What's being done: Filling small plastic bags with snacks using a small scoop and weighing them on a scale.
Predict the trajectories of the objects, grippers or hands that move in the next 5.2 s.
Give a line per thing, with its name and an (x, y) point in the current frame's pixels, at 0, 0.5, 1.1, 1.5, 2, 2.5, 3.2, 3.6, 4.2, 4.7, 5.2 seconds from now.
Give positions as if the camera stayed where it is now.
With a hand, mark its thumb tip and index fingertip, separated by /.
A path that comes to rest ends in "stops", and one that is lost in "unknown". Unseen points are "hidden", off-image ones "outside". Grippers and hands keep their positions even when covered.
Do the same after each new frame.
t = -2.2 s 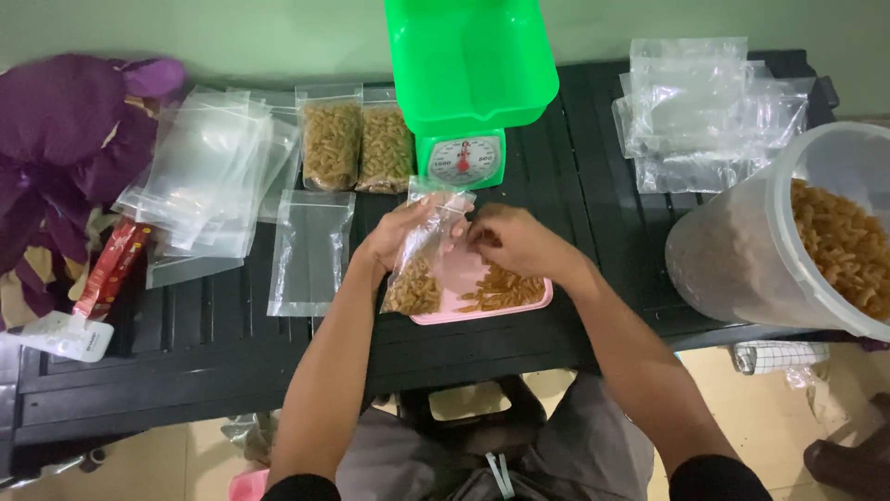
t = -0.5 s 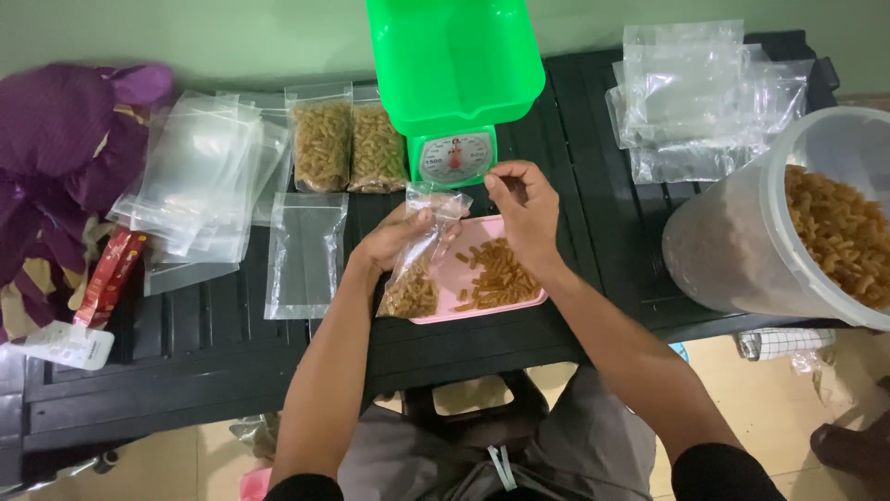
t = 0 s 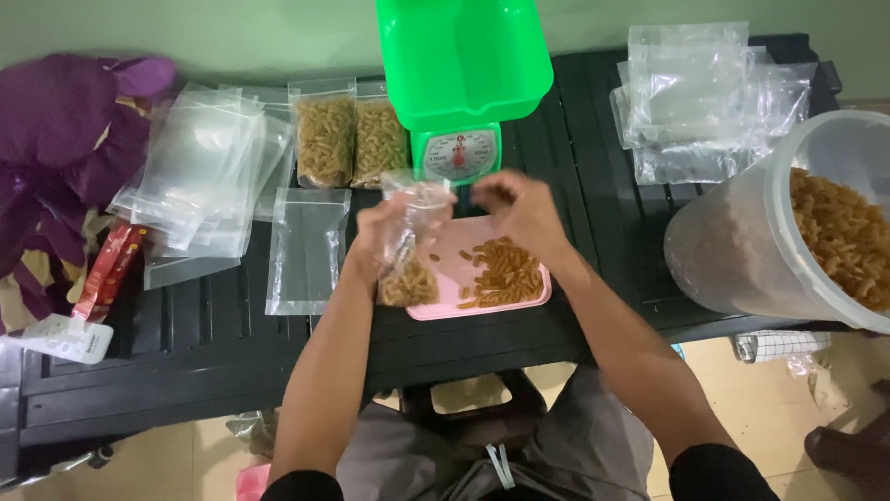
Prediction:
clear zip bag partly filled with snacks: (412, 244) (410, 243) (431, 254) (419, 237) (422, 252) (424, 255) (423, 246) (421, 249) (421, 244) (420, 251) (421, 243)
left hand: (394, 194)/(434, 186) (397, 201)/(439, 190) (412, 187)/(467, 203) (396, 167)/(449, 183) (419, 183)/(470, 205) (423, 185)/(466, 210) (426, 193)/(460, 199) (422, 191)/(461, 201) (412, 185)/(449, 198) (434, 188)/(466, 204) (420, 182)/(461, 200)
right hand: (473, 203)/(472, 192) (464, 232)/(457, 219) (474, 192)/(476, 181) (469, 265)/(457, 261) (484, 203)/(479, 194) (482, 192)/(470, 184) (493, 181)/(499, 171) (474, 195)/(473, 188) (479, 222)/(480, 215) (479, 194)/(473, 186) (473, 255)/(473, 248)

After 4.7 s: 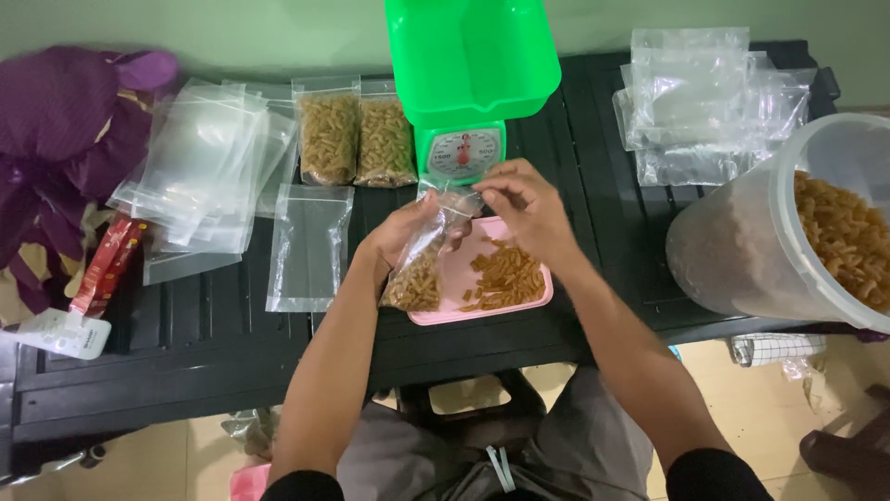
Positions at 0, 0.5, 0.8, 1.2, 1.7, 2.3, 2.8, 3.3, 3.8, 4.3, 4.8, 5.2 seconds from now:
left hand: (440, 189)/(471, 204) (426, 182)/(465, 200) (420, 186)/(451, 203) (444, 193)/(470, 212) (430, 197)/(458, 205) (411, 185)/(450, 195) (437, 197)/(469, 210) (423, 189)/(463, 197) (415, 188)/(445, 203) (434, 187)/(470, 211) (423, 187)/(453, 208) (443, 195)/(467, 217)
right hand: (485, 194)/(480, 186) (477, 256)/(477, 249) (484, 240)/(481, 229) (492, 185)/(492, 178) (496, 184)/(494, 179) (471, 244)/(468, 238) (476, 203)/(476, 192) (478, 240)/(474, 236) (490, 237)/(485, 227) (499, 242)/(491, 235) (498, 220)/(490, 215) (479, 197)/(487, 177)

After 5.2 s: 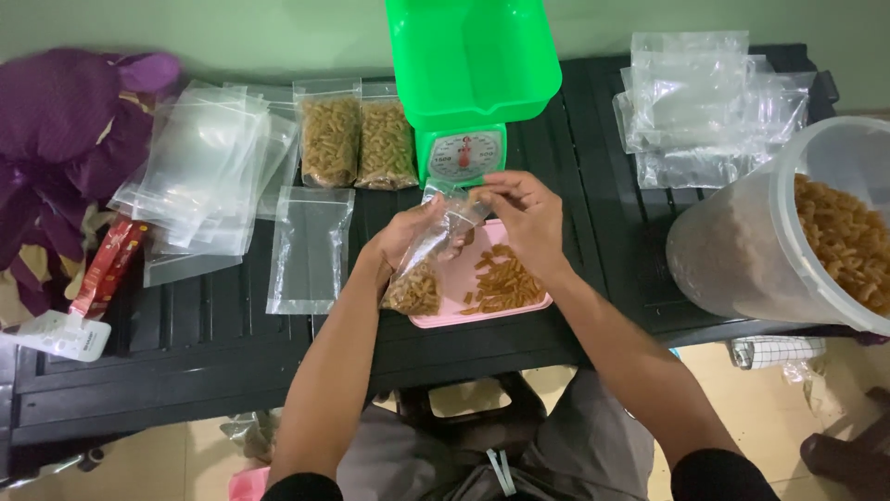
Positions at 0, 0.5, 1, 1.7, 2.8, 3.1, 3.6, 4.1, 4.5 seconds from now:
right hand: (479, 197)/(487, 177) (474, 259)/(469, 253) (504, 180)/(503, 174) (500, 248)/(494, 238) (487, 233)/(482, 230) (493, 223)/(495, 227) (500, 244)/(500, 237) (477, 202)/(477, 196) (485, 264)/(485, 246)

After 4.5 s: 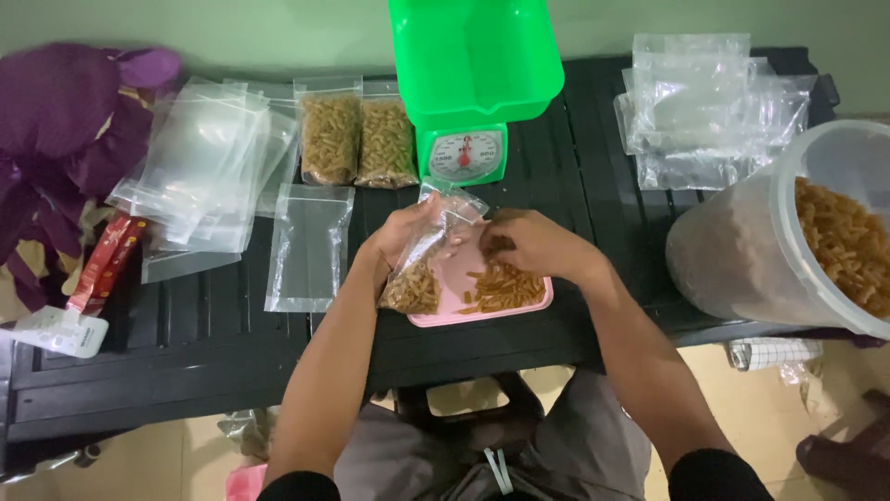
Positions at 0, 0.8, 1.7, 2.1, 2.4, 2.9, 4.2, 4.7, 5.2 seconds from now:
clear zip bag partly filled with snacks: (426, 252) (427, 256) (428, 254) (427, 253) (429, 255) (429, 255) (430, 253) (430, 238) (456, 232)
left hand: (435, 194)/(454, 215) (441, 196)/(462, 219) (443, 195)/(471, 217) (448, 196)/(471, 217) (439, 199)/(463, 217) (443, 197)/(466, 219) (440, 198)/(466, 215) (412, 205)/(447, 180) (480, 292)/(457, 215)
right hand: (486, 263)/(485, 245) (481, 207)/(470, 192) (486, 200)/(486, 194) (498, 249)/(499, 245) (498, 252)/(500, 243) (497, 194)/(498, 189) (504, 191)/(503, 181) (487, 228)/(479, 183) (443, 262)/(446, 207)

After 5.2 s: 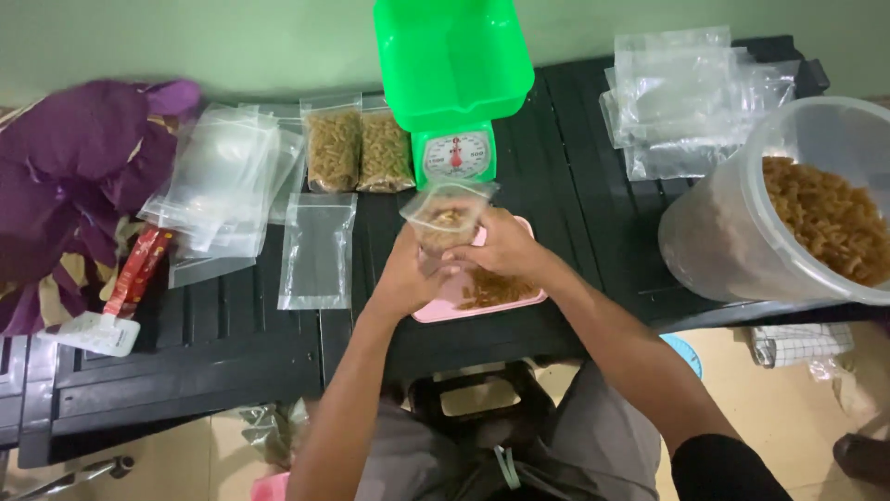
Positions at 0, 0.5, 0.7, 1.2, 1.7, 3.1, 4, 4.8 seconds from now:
clear zip bag partly filled with snacks: (445, 225) (427, 208) (434, 208) (449, 221) (450, 208) (466, 221) (445, 230) (448, 224)
left hand: (467, 278)/(445, 209) (430, 237)/(412, 203) (452, 243)/(412, 191) (466, 245)/(433, 202) (445, 254)/(424, 202) (447, 278)/(410, 219) (453, 290)/(425, 221) (455, 279)/(418, 227)
right hand: (435, 254)/(437, 204) (444, 247)/(448, 201) (458, 238)/(459, 205) (467, 237)/(470, 231) (459, 247)/(463, 201) (453, 253)/(462, 214) (436, 279)/(435, 204) (438, 270)/(450, 220)

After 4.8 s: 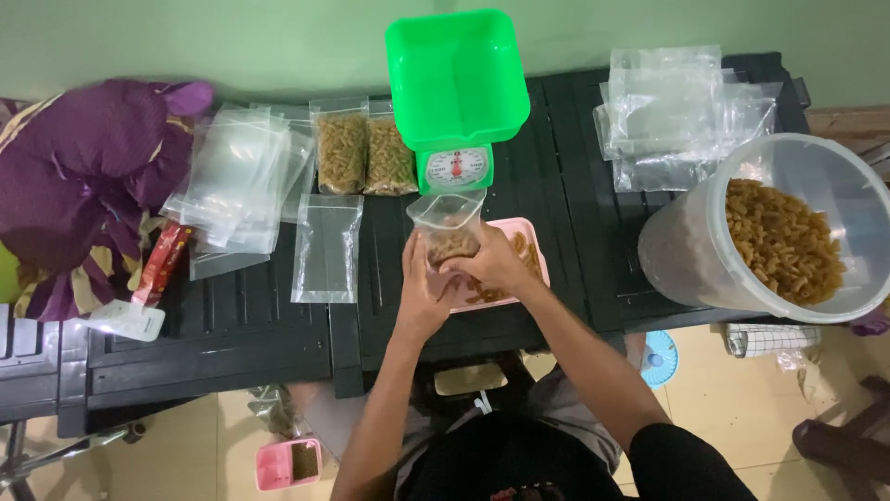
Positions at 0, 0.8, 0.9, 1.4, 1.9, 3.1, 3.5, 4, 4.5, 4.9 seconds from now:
clear zip bag partly filled with snacks: (448, 230) (447, 240) (457, 234) (459, 239) (435, 246) (429, 271) (427, 270) (434, 285) stops
left hand: (453, 280)/(421, 233) (453, 282)/(425, 229) (449, 279)/(420, 225) (445, 283)/(421, 227) (422, 312)/(422, 216) (390, 232)/(447, 216) (389, 227)/(445, 213) (417, 249)/(454, 243) (424, 249)/(455, 249) (420, 238)/(459, 251)
right hand: (437, 271)/(450, 225) (449, 270)/(451, 233) (448, 269)/(454, 230) (444, 270)/(452, 225) (465, 260)/(455, 246) (483, 291)/(498, 238) (464, 268)/(459, 244) (493, 253)/(481, 246) (482, 224)/(478, 218) (480, 208)/(472, 203)

